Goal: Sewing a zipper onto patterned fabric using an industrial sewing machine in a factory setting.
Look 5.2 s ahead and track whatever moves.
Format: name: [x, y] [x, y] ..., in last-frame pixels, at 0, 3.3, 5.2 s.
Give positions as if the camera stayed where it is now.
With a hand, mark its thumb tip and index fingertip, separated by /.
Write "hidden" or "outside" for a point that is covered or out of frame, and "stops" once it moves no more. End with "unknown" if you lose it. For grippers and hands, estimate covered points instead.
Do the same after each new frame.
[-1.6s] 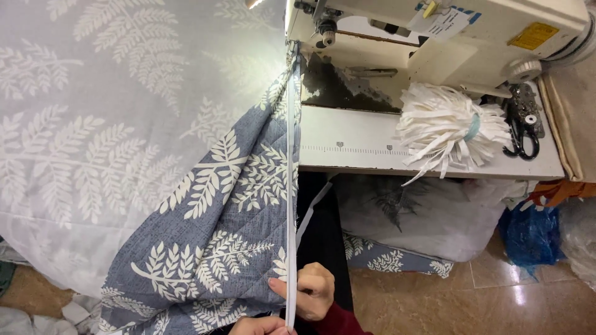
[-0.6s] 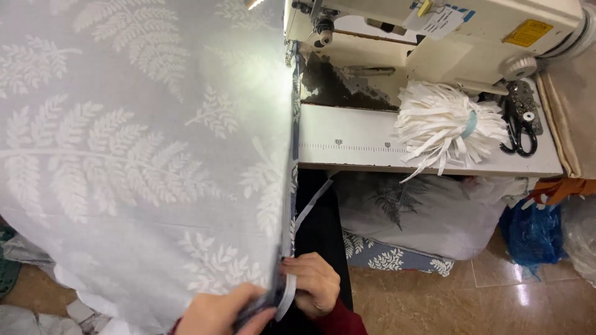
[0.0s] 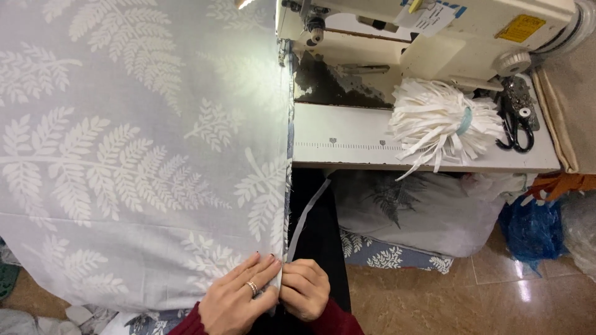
grey-blue fern-patterned fabric: [154, 154] [230, 58] [135, 65]
left hand: [272, 286]/[273, 287] outside [109, 78]/[95, 38]

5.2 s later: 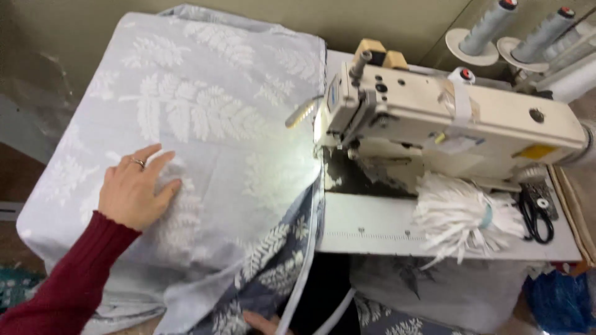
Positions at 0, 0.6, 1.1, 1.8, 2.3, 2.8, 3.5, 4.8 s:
grey-blue fern-patterned fabric: [196, 167] [189, 240] [198, 242] [190, 242] [190, 253] [191, 254] [193, 256] [187, 261]
long white zipper tape: hidden outside [342, 287] [320, 318] stops
left hand: [174, 180]/[168, 149] [254, 275]/[234, 267] outside [263, 327]/[262, 320] outside/[266, 311] outside/[262, 299] outside/[262, 302] outside/[254, 328]

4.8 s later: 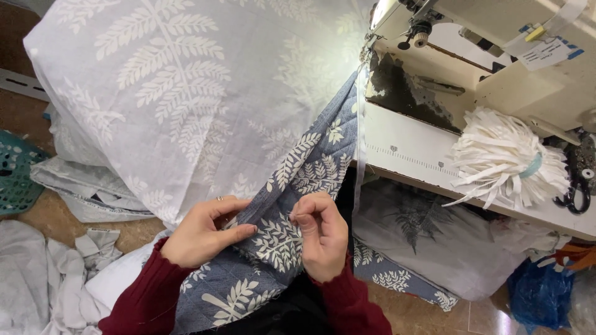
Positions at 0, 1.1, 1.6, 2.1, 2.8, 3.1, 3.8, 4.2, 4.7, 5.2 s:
grey-blue fern-patterned fabric: [205, 121] [206, 137] [213, 146] [210, 134] [218, 117] [227, 114] [227, 114] [227, 114] [237, 113] [237, 113]
long white zipper tape: [360, 154] [360, 154] [360, 154] [360, 154] [362, 178] [366, 197] [336, 218] [334, 219] [344, 218] [333, 207]
left hand: [254, 229]/[264, 206] [219, 272]/[227, 262] [212, 230]/[214, 234] [204, 210]/[209, 215] [370, 211]/[343, 174] [360, 219]/[370, 215] [308, 307]/[311, 314] [306, 316]/[310, 323] [311, 322]/[312, 330] [297, 320]/[283, 327]
right hand: [300, 211]/[297, 218] [288, 233]/[286, 241] [211, 274]/[214, 266] [312, 218]/[311, 223] [391, 302]/[391, 295] [391, 292]/[395, 290] [348, 143]/[361, 145] [390, 258]/[397, 239] [316, 267]/[311, 257] [307, 270]/[307, 271]

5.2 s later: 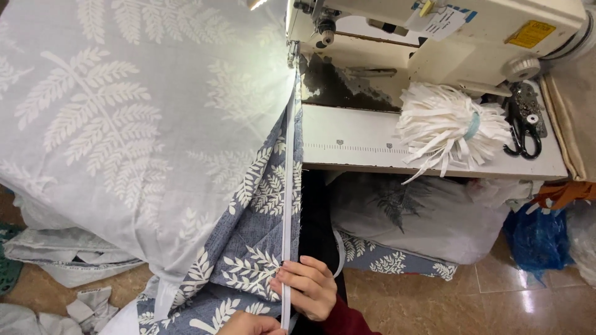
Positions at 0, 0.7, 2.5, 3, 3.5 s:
grey-blue fern-patterned fabric: [158, 149] [154, 131] [195, 98] [207, 88] [218, 46]
long white zipper tape: [288, 214] [285, 195] hidden hidden hidden
left hand: [284, 333]/outside [202, 279]/[193, 270] [289, 37]/[286, 28] outside outside
right hand: [273, 283]/[271, 284] [281, 276]/[278, 272] unknown

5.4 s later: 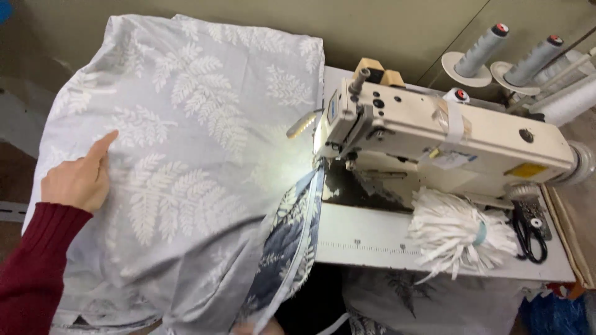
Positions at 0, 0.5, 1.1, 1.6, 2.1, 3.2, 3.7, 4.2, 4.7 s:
grey-blue fern-patterned fabric: [191, 177] [188, 224] [185, 227] [182, 233] [177, 227] [178, 238] [176, 242] [171, 247] [170, 255]
long white zipper tape: hidden [311, 302] [311, 284] [317, 212] [326, 232] stops
left hand: [104, 156]/[112, 131] [131, 193]/[114, 172] [243, 325]/[255, 294] outside/[244, 314] outside/[243, 318] outside/[240, 319] outside/[240, 321] outside/[232, 315] outside/[220, 313]

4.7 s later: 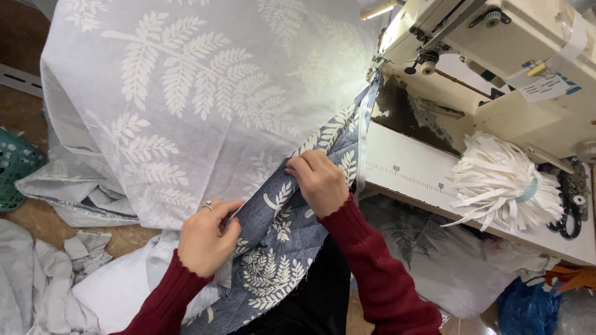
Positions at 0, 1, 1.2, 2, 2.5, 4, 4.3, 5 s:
grey-blue fern-patterned fabric: [205, 126] [211, 129] [212, 129] [213, 143] [216, 145] [252, 133] [252, 135] [234, 129]
long white zipper tape: [362, 149] [362, 149] [362, 149] [362, 149] [362, 149] [338, 227] [326, 223] [333, 214]
left hand: [235, 221]/[244, 202] [231, 221]/[247, 204] [234, 227]/[251, 208] [276, 323]/[282, 297] outside/[298, 329] unknown
right hand: [288, 163]/[293, 165] [343, 194]/[345, 194] [331, 198]/[338, 195] [356, 204]/[358, 209] outside [330, 310]/[318, 295] [311, 303]/[314, 307] [311, 296]/[312, 294]

